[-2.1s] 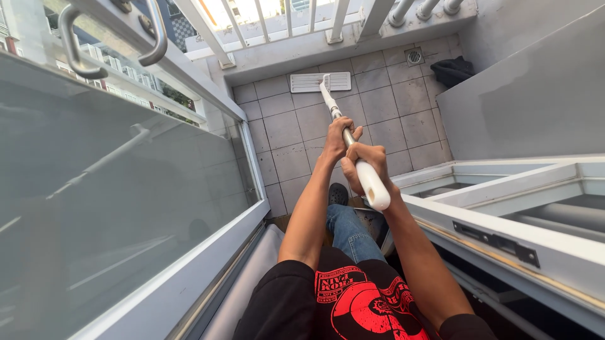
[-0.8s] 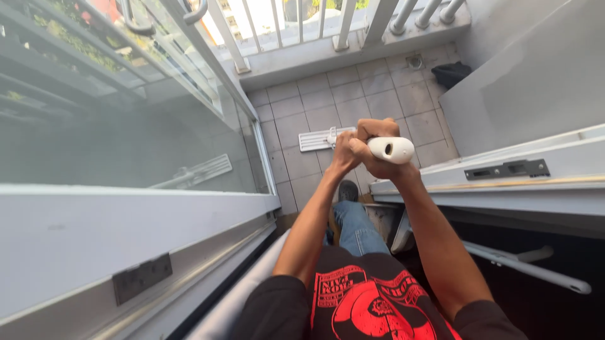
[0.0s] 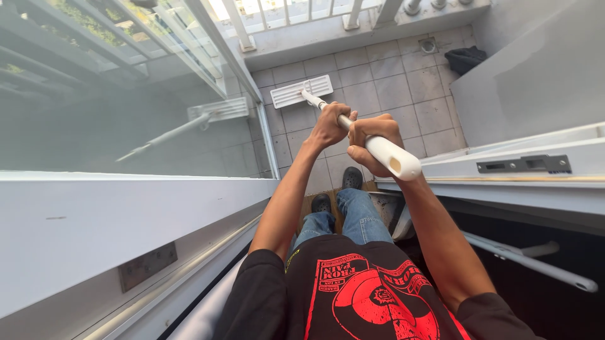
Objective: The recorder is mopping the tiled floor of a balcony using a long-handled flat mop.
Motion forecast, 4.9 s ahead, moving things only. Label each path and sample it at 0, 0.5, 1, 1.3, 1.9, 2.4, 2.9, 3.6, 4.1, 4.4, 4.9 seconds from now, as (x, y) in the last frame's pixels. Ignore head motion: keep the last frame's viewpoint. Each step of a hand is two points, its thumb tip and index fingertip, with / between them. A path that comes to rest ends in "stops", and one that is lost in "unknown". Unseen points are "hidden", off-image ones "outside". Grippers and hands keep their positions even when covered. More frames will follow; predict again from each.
white long-handled flat mop: (338, 116) (321, 113) (324, 121) (330, 136) (352, 149) (354, 136) (352, 131) (349, 103) (357, 105) (374, 109) (397, 117)
left hand: (359, 113)/(347, 126) (337, 124)/(326, 122) (341, 123)/(333, 125) (352, 138)/(348, 140) (366, 154)/(357, 156) (366, 140)/(358, 144) (360, 134)/(357, 135) (357, 107)/(354, 113) (365, 109)/(361, 113) (381, 117)/(376, 121) (402, 126)/(396, 130)
right hand: (350, 150)/(365, 152) (325, 135)/(340, 136) (326, 135)/(345, 139) (338, 149)/(359, 147) (367, 170)/(393, 164) (361, 138)/(369, 143) (348, 123)/(360, 136) (354, 100)/(359, 108) (361, 96)/(375, 107) (383, 103)/(401, 111) (407, 113)/(426, 121)

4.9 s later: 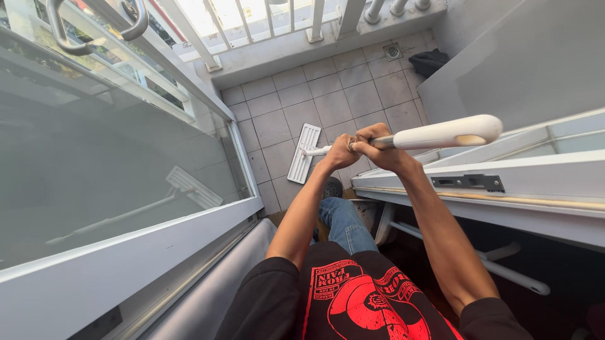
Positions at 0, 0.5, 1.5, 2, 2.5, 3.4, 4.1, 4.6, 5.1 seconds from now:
white long-handled flat mop: (349, 145) (333, 155) (326, 158) (347, 141) (364, 128) (327, 155) (304, 166) (329, 146) (368, 124)
left hand: (359, 150)/(353, 155) (343, 154)/(340, 160) (338, 159)/(331, 166) (358, 144)/(348, 151) (372, 135)/(369, 138) (338, 152)/(337, 158) (315, 163)/(323, 164) (339, 150)/(333, 156) (376, 128)/(370, 133)
right hand: (354, 146)/(373, 152) (332, 154)/(350, 160) (333, 138)/(349, 153) (352, 124)/(371, 134) (367, 118)/(387, 123) (324, 146)/(346, 154) (300, 154)/(319, 165) (335, 134)/(353, 140) (378, 111)/(397, 115)

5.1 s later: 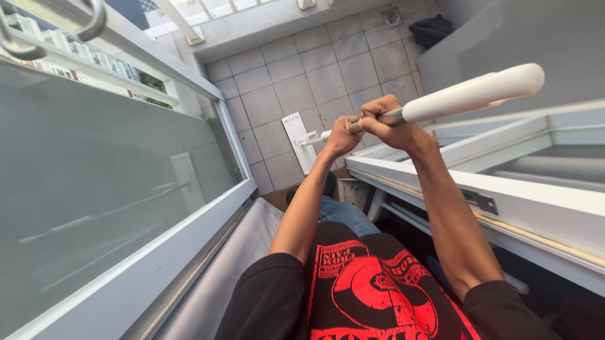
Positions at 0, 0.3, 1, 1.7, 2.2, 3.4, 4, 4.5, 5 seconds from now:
white long-handled flat mop: (353, 128) (372, 119) (351, 121) (294, 139) (319, 140) (373, 121) (341, 111) (369, 131) (380, 140)
left hand: (363, 128)/(356, 133) (381, 122)/(380, 125) (356, 125)/(355, 127) (303, 140)/(306, 141) (330, 140)/(324, 146) (381, 126)/(370, 131) (343, 113)/(343, 114) (374, 136)/(365, 136) (390, 143)/(390, 145)
right hand: (362, 123)/(382, 128) (376, 118)/(401, 122) (347, 121)/(368, 125) (288, 138)/(308, 145) (329, 139)/(347, 143) (380, 108)/(394, 123) (348, 106)/(357, 121) (385, 127)/(396, 142) (387, 139)/(401, 151)

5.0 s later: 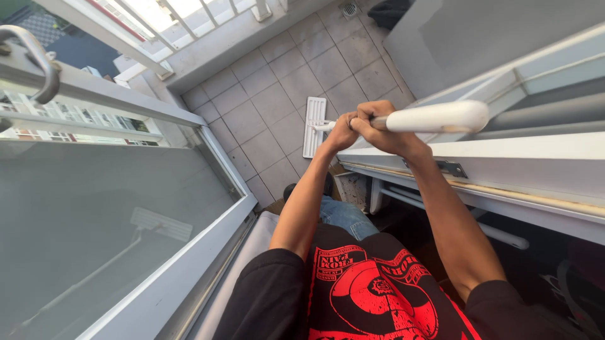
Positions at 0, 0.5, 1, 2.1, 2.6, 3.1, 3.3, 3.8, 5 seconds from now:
white long-handled flat mop: (353, 124) (322, 129) (273, 152) (316, 133) (340, 116) (341, 115) (336, 117) (288, 137) (299, 134)
left hand: (365, 123)/(367, 124) (334, 126)/(331, 124) (287, 144)/(282, 147) (330, 131)/(327, 137) (356, 117)/(354, 120) (356, 115)/(351, 122) (354, 116)/(348, 123) (298, 138)/(303, 133) (312, 134)/(310, 140)
right hand: (354, 122)/(371, 131) (317, 128)/(342, 132) (267, 151)/(281, 152) (308, 124)/(332, 134) (340, 111)/(366, 119) (340, 112)/(362, 112) (333, 117)/(357, 118) (286, 132)/(316, 132) (301, 133)/(327, 129)

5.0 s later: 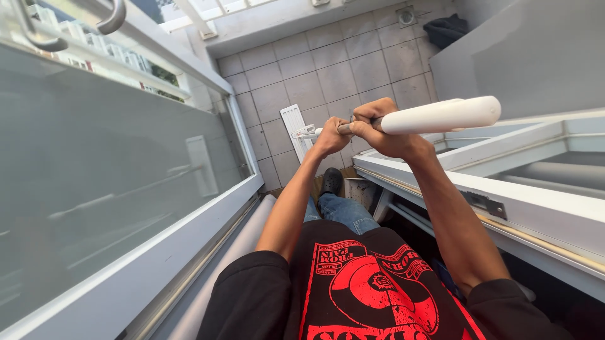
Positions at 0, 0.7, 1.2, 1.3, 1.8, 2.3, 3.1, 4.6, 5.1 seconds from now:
white long-handled flat mop: (342, 128) (387, 122) (385, 125) (385, 124) (331, 130) (298, 143) (360, 135) (381, 119) (354, 115)
left hand: (350, 133)/(345, 138) (401, 134)/(393, 130) (403, 137)/(397, 123) (397, 132)/(392, 116) (344, 129)/(340, 134) (318, 141)/(316, 145) (371, 139)/(364, 143) (394, 133)/(393, 132) (365, 118)/(359, 121)
right hand: (352, 126)/(380, 130) (396, 129)/(419, 132) (389, 139)/(411, 142) (392, 134)/(412, 141) (339, 127)/(367, 137) (301, 136)/(325, 146) (373, 139)/(398, 147) (387, 124)/(406, 126) (362, 116)/(388, 123)

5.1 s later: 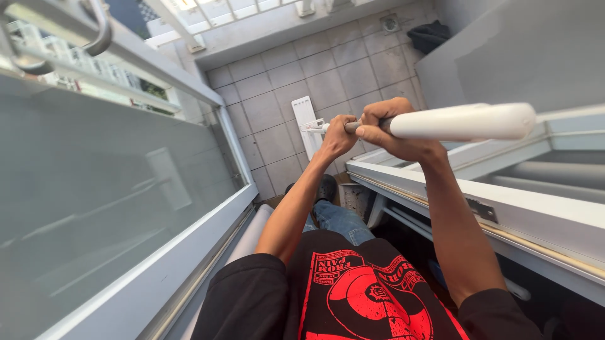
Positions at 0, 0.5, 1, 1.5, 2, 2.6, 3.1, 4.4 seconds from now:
white long-handled flat mop: (349, 127) (310, 145) (337, 140) (372, 135) (400, 134) (406, 137) (351, 147) (309, 155)
left hand: (359, 129)/(354, 132) (319, 135)/(314, 148) (337, 142)/(337, 146) (368, 141)/(366, 144) (409, 137)/(389, 144) (411, 142)/(398, 146) (357, 148)/(352, 150) (322, 147)/(313, 153)
right hand: (357, 131)/(383, 137) (349, 124)/(356, 134) (389, 122)/(407, 138) (428, 121)/(446, 139) (431, 137)/(450, 154) (427, 146)/(443, 160) (375, 145)/(399, 165) (318, 153)/(337, 168)

